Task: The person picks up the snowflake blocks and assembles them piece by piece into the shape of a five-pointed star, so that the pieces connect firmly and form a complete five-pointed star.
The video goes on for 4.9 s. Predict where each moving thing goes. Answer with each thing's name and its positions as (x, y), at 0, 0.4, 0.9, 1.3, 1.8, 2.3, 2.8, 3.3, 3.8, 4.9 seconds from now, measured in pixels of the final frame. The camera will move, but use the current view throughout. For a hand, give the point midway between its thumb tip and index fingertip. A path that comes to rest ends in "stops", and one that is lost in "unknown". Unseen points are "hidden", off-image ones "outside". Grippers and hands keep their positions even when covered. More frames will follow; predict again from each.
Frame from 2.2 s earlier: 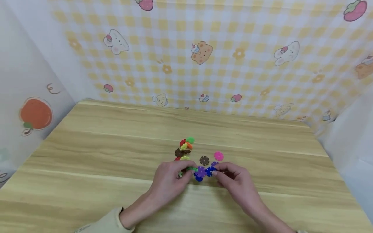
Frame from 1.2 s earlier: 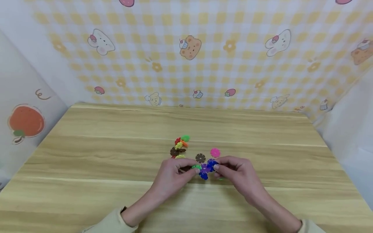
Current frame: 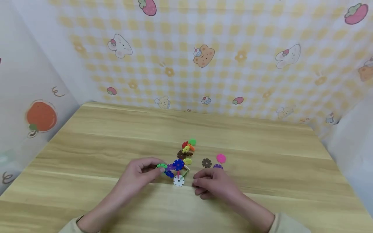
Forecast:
green, purple and blue snowflake block cluster: (168, 170) (163, 161) (161, 163) (162, 161) (173, 165) (180, 173) (184, 177) (185, 173) stops
blue snowflake block: (178, 165) (173, 156) (171, 157) (171, 156) (184, 164) (191, 174) (194, 179) stops
white, pink and green snowflake block cluster: (180, 178) (180, 178) (182, 179) (193, 188) (209, 174) (204, 174) (206, 181) (204, 177) (205, 182) (204, 181)
left hand: (163, 169) (157, 161) (156, 162) (157, 162) (168, 164) (177, 171) (182, 174) (186, 170) (185, 170) (189, 176)
right hand: (192, 181) (179, 182) (182, 185) (192, 191) (209, 182) (207, 180) (209, 185) (208, 180) (208, 186) (205, 182)

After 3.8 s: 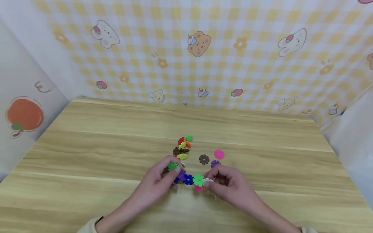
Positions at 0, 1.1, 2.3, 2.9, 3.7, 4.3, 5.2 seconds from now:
green, purple and blue snowflake block cluster: (178, 173) (177, 173) (179, 201) (180, 210) (169, 199) (170, 200) (175, 202)
blue snowflake block: (188, 179) (189, 179) (192, 195) (193, 201) (178, 185) (179, 185) (183, 187)
white, pink and green snowflake block cluster: (201, 182) (200, 181) (203, 181) (199, 181) (179, 167) (179, 166) (182, 168)
green snowflake block: hidden hidden hidden hidden (233, 170) (235, 170) (224, 172)
left hand: (180, 170) (184, 176) (195, 180) (200, 185) (180, 167) (179, 166) (183, 168)
right hand: (204, 186) (202, 183) (201, 181) (202, 177) (228, 177) (236, 172) (227, 175)

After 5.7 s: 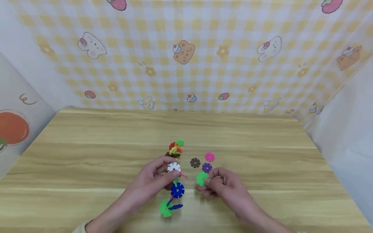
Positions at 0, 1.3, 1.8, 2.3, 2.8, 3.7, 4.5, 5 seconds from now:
green, purple and blue snowflake block cluster: (170, 207) (183, 194) (188, 196) (200, 209) (203, 212) (189, 214) (165, 200) (175, 203)
blue snowflake block: (177, 190) (189, 194) (195, 194) (195, 198) (194, 199) (177, 200) (153, 190) (163, 191)
white, pink and green snowflake block cluster: (175, 172) (185, 174) (187, 176) (182, 190) (178, 195) (160, 202) (137, 194) (146, 194)
green snowflake block: (203, 179) (199, 179) (202, 177) (194, 182) (190, 183) (172, 184) (147, 177) (158, 176)
red, white and yellow snowflake block cluster: (171, 163) (171, 163) (171, 163) (171, 163) (171, 163) (171, 163) (167, 167) (194, 166)
left hand: (175, 168) (184, 175) (190, 176) (187, 186) (184, 185) (169, 190) (144, 182) (154, 182)
right hand: (204, 182) (202, 182) (202, 179) (196, 179) (193, 180) (199, 179) (170, 174) (199, 165)

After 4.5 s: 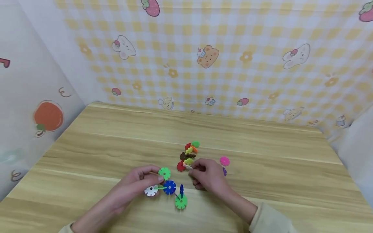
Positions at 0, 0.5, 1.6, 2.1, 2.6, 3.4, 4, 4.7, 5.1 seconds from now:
green, purple and blue snowflake block cluster: (181, 198) (190, 202) (193, 209) (184, 200) (184, 200) (180, 200) (191, 216) (205, 201) (205, 204)
blue snowflake block: (170, 187) (180, 189) (190, 193) (191, 198) (191, 200) (189, 201) (193, 202) (193, 191) (191, 193)
white, pink and green snowflake block cluster: (154, 189) (164, 190) (180, 182) (182, 181) (186, 183) (185, 181) (187, 183) (177, 192) (176, 195)
green snowflake block: (164, 173) (175, 174) (195, 179) (196, 182) (200, 188) (199, 186) (202, 189) (188, 177) (184, 180)
red, white and yellow snowflake block cluster: (185, 165) (213, 167) (218, 178) (210, 182) (215, 191) (213, 184) (218, 182) (191, 160) (185, 164)
left hand: (162, 178) (172, 179) (191, 184) (193, 186) (197, 191) (197, 190) (198, 192) (186, 181) (181, 173)
right hand: (186, 173) (216, 167) (214, 175) (206, 183) (210, 190) (208, 183) (216, 181) (223, 174) (220, 175)

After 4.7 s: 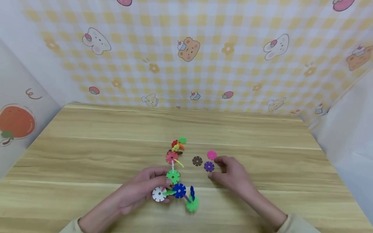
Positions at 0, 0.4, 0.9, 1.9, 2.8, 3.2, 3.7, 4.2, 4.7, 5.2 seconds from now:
green, purple and blue snowflake block cluster: (191, 200) (192, 203) (189, 212) (196, 218) (208, 196) (206, 197) (212, 205) (211, 207) (217, 216) (205, 209)
blue snowflake block: (179, 191) (177, 193) (175, 199) (188, 201) (200, 192) (199, 193) (200, 201) (200, 202) (203, 212) (190, 206)
white, pink and green snowflake block cluster: (162, 193) (162, 196) (158, 202) (174, 196) (185, 193) (184, 194) (184, 201) (184, 204) (187, 219) (176, 216)
green snowflake block: (173, 176) (170, 179) (169, 184) (187, 185) (192, 185) (191, 187) (191, 192) (190, 193) (192, 201) (178, 196)
red, white and yellow snowflake block cluster: (174, 160) (169, 164) (169, 169) (193, 166) (189, 173) (187, 175) (185, 178) (185, 179) (184, 182) (170, 178)
purple snowflake block: (209, 166) (208, 168) (206, 175) (212, 182) (209, 181) (205, 181) (204, 181) (201, 184) (203, 188) (186, 183)
left hand: (172, 181) (166, 173) (165, 171) (192, 171) (192, 173) (191, 175) (191, 179) (191, 182) (196, 187) (181, 182)
right hand: (210, 170) (206, 171) (207, 176) (212, 183) (208, 183) (204, 184) (203, 182) (200, 184) (202, 184) (211, 174)

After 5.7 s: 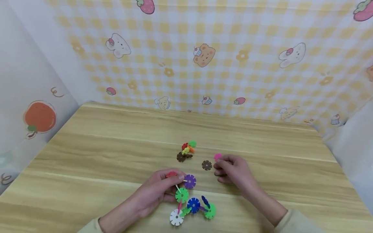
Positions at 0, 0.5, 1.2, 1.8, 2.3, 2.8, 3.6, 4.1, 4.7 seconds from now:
green, purple and blue snowflake block cluster: (207, 208) (196, 199) (195, 195) (194, 192) (197, 196) (196, 200) (194, 201) stops
blue snowflake block: (194, 205) (182, 197) (180, 194) (180, 192) (183, 194) stops
white, pink and green snowflake block cluster: (179, 215) (168, 208) (167, 207) (166, 205) (169, 204) (169, 203) (166, 196) stops
green snowflake block: (182, 195) (169, 189) (167, 187) (167, 186) (171, 186) (174, 186) (173, 186) (176, 189) (175, 190)
red, white and yellow snowflake block cluster: (174, 177) (161, 172) (157, 172) (159, 171) (163, 170) (168, 170) (168, 170) (171, 171) (173, 172)
purple snowflake block: (189, 181) (176, 175) (173, 173) (172, 171) (178, 172) (183, 174) (183, 175) (186, 177) (187, 178)
brown and yellow snowflake block cluster: (184, 155) (184, 155) (180, 155) (195, 165) (214, 169) (208, 167) (198, 180) (199, 181) (202, 179)
left hand: (185, 181) (170, 175) (167, 173) (167, 171) (172, 172) (178, 172) (179, 177) (182, 179) (184, 180)
right hand: (215, 163) (190, 159) (182, 158) (198, 165) (212, 162) (207, 167) (197, 181) (200, 179) (200, 177)

